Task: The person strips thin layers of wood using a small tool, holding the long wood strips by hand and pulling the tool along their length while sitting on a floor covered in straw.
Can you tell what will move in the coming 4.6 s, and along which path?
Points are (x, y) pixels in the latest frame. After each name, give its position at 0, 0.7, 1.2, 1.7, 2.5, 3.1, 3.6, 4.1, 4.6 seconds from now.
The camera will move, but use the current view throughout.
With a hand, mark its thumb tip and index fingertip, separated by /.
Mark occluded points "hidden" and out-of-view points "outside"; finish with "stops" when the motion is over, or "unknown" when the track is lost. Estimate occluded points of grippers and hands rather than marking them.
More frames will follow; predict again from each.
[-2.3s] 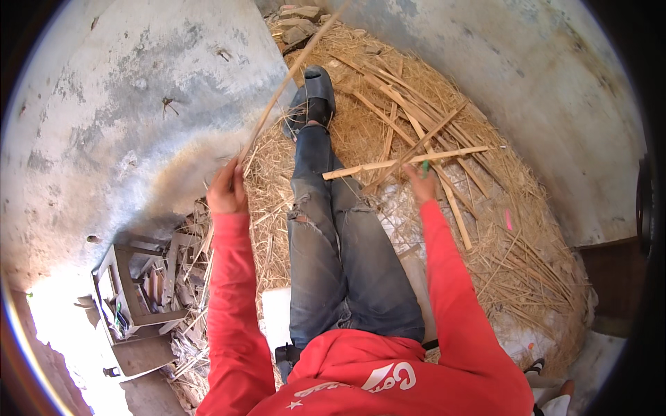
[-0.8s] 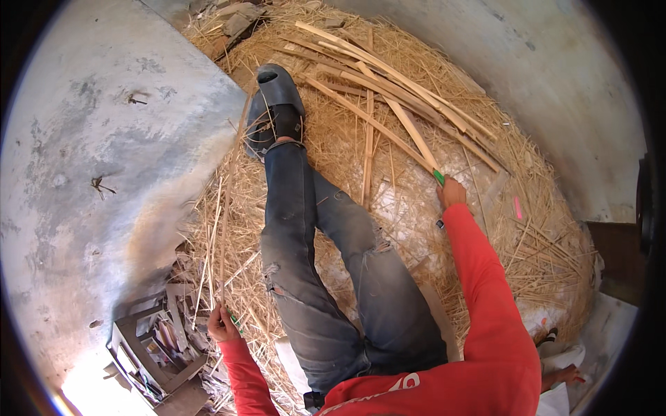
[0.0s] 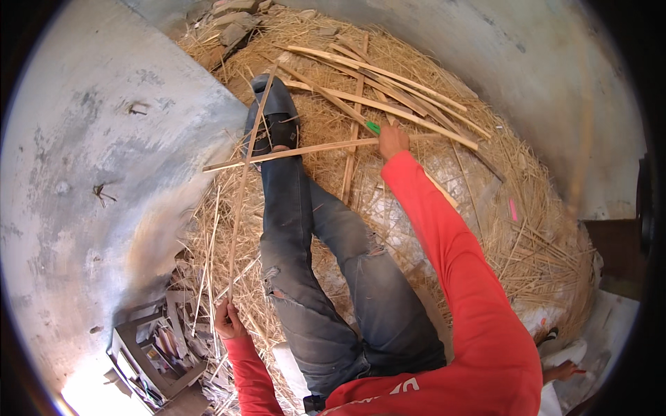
long thin wood strip: (243, 182) (240, 198) (238, 219) (200, 279) (145, 336) (140, 233) (79, 208) (70, 221) (65, 221)
green utility knife: (373, 128) (357, 153) (408, 133) (424, 237) (454, 238) (414, 178) (399, 204) stops
long tan wood slat: (317, 149) (306, 151) (340, 119) (365, 167) stops
brown wood slat: (581, 156) (465, 96) (465, 96) (465, 96) (465, 96) (465, 96) (465, 96) (466, 101) (466, 138)
left hand: (229, 305)/(228, 297) (236, 313)/(237, 308) (242, 325)/(242, 319) (248, 379)/(244, 372) (230, 403)/(228, 395) (212, 374)/(206, 363) (193, 365)/(179, 363) (183, 367)/(174, 367) (187, 371)/(177, 368)
right hand: (382, 144)/(386, 133) (365, 161)/(361, 144) (412, 144)/(413, 131) (416, 254)/(418, 250) (443, 259)/(443, 254) (415, 197)/(418, 185) (473, 126)/(480, 120) (490, 129)/(493, 122) (490, 169)/(496, 161)

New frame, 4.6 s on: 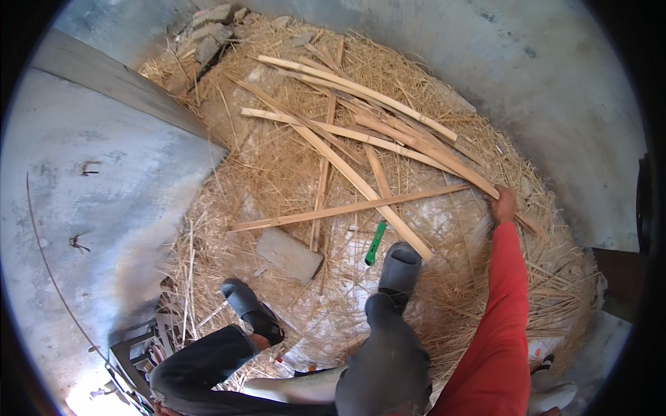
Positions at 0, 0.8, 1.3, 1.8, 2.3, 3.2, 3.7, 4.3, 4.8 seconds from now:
long thin wood strip: (50, 276) (74, 304) (81, 309) (46, 337) (77, 343) (69, 299) (73, 293) (79, 303) (82, 301)
long tan wood slat: (349, 208) (349, 208) (349, 208) (349, 208) (349, 208) (335, 222) (331, 112) hidden hidden
brown wood slat: (458, 166) (554, 340) (567, 365) hidden hidden hidden hidden hidden hidden
left hand: (162, 403)/(155, 398) (174, 405)/(167, 395) (179, 413)/(173, 403) (117, 413)/(109, 406) outside (174, 403)/(169, 392) stops
right hand: (487, 198)/(495, 189) (556, 317)/(544, 321) (566, 271)/(576, 260) unknown

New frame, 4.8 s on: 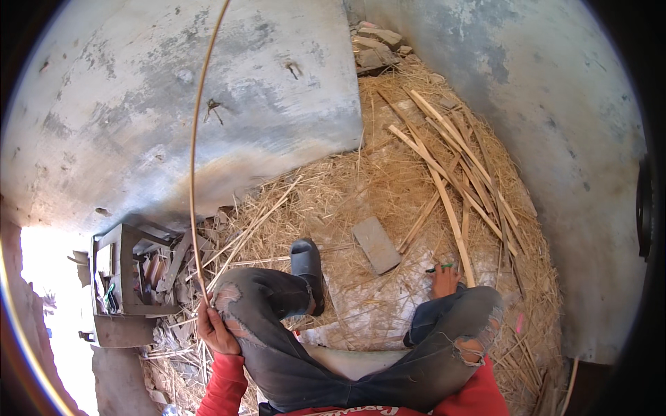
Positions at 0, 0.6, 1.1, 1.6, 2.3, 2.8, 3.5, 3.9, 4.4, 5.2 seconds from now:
long thin wood strip: (194, 151) (307, 157) (348, 241) (338, 219) (340, 191) (346, 208) (393, 204) (318, 207) (314, 201) (324, 191)
green utility knife: (439, 268) (506, 148) (376, 268) (394, 223) (402, 156) (389, 201) (408, 222) (556, 181) (520, 286) (497, 238)
wide pale wood slat: (450, 211) (450, 211) (450, 211) (450, 211) (450, 211) (450, 211) (450, 211) (450, 211) (450, 211) (477, 175)
left hand: (209, 309)/(208, 294) (261, 329)/(264, 311) (299, 367)/(297, 332) (314, 260)/(338, 237) (315, 220)/(345, 217) (327, 226)/(355, 222) (375, 255)/(390, 251) (328, 245)/(337, 235) (320, 245)/(327, 237) (325, 240)/(332, 235)
right hand: (432, 277)/(437, 268) (496, 151)/(504, 127) (320, 260)/(336, 221) (389, 236)/(388, 222) (417, 188)/(411, 162) (396, 228)/(401, 202) (394, 242)/(391, 229) (537, 189)/(530, 206) (499, 288)/(514, 283) (477, 239)/(485, 250)

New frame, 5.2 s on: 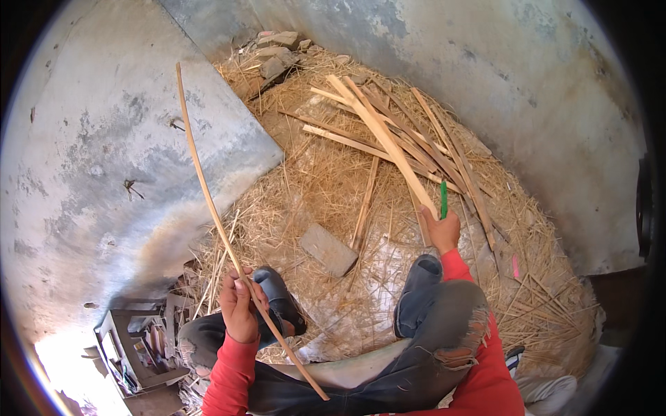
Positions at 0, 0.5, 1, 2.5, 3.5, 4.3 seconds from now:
long thin wood strip: (223, 234) (217, 230) (205, 241) (233, 229) (241, 222) (255, 213)
green utility knife: (443, 200) (360, 94) (430, 141) (475, 190) (400, 183) (438, 164)
wide pale wood slat: (390, 146) (330, 90) (354, 136) stops
short orange-tan wood slat: (380, 123) (343, 96) (358, 128) stops
long grey-brown wood slat: (465, 172) (465, 172) hidden (461, 163) (396, 161) (405, 164)
left hand: (238, 279)/(248, 271) (230, 291)/(242, 284) (215, 309)/(229, 298) (238, 291)/(249, 283) (244, 280)/(253, 274) (254, 275)/(262, 270)
right hand: (421, 209)/(436, 216) (354, 114)/(371, 111) (423, 154)/(431, 156) (462, 204)/(479, 194) (414, 196)/(415, 184) (437, 176)/(447, 173)

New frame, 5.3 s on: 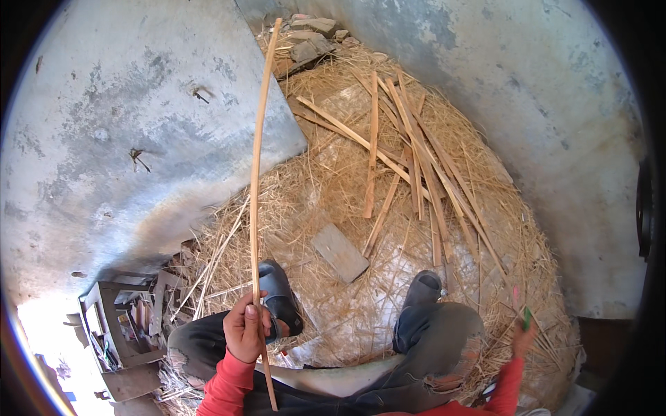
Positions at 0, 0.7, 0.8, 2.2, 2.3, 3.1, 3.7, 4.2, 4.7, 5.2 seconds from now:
long thin wood strip: (254, 213) (258, 206) (259, 205) (268, 207) (266, 206) (268, 208) (266, 211) (264, 212) (265, 218) (265, 224)
green utility knife: (527, 318) (390, 182) (385, 183) (464, 241) (449, 223) (440, 197) (407, 194) (435, 201) (432, 191) (535, 330)
short orange-tan wood slat: (371, 144) (371, 144) (371, 144) (371, 144) (371, 144) (371, 144) (418, 143) (408, 151) (408, 151) (600, 249)
right hand: (518, 326)/(526, 317) (383, 198)/(398, 200) (379, 200)/(394, 201) (458, 253)/(467, 245) (445, 236)/(455, 227) (440, 214)/(448, 205) (420, 203)/(424, 197) (429, 215)/(432, 212) (416, 209)/(426, 208) (514, 315)/(520, 321)

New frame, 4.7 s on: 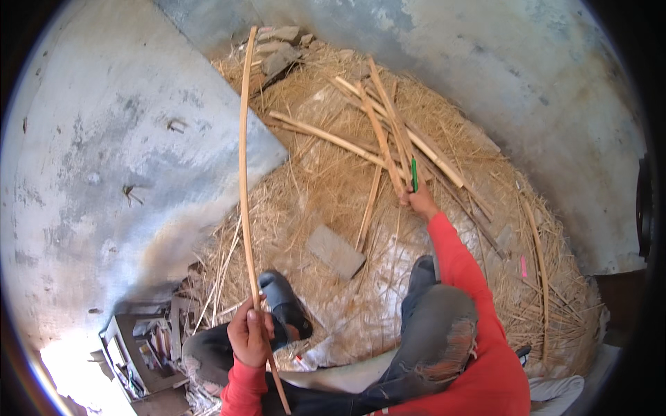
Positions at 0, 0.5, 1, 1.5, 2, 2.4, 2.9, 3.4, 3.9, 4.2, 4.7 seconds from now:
long thin wood strip: (242, 228) (242, 233) (246, 256) (244, 291) (266, 286) (291, 299) (259, 309) (287, 287) (278, 283) (292, 279) (313, 284)
green utility knife: (414, 175) (546, 298) (570, 268) (275, 328) (294, 302) (348, 194) (478, 105) (311, 294) (502, 121) (491, 125) (334, 307)
short orange-tan wood slat: (383, 140) (601, 203) hidden hidden hidden hidden hidden (525, 292) stops
right hand: (402, 196)/(412, 193) (521, 286)/(529, 292) (573, 257)/(560, 249) (280, 349)/(309, 325) (295, 317)/(326, 301) (352, 207)/(377, 207) (476, 126)/(467, 123) (307, 309)/(343, 301) (499, 126)/(504, 150) (490, 134)/(492, 144) (328, 317)/(353, 308)

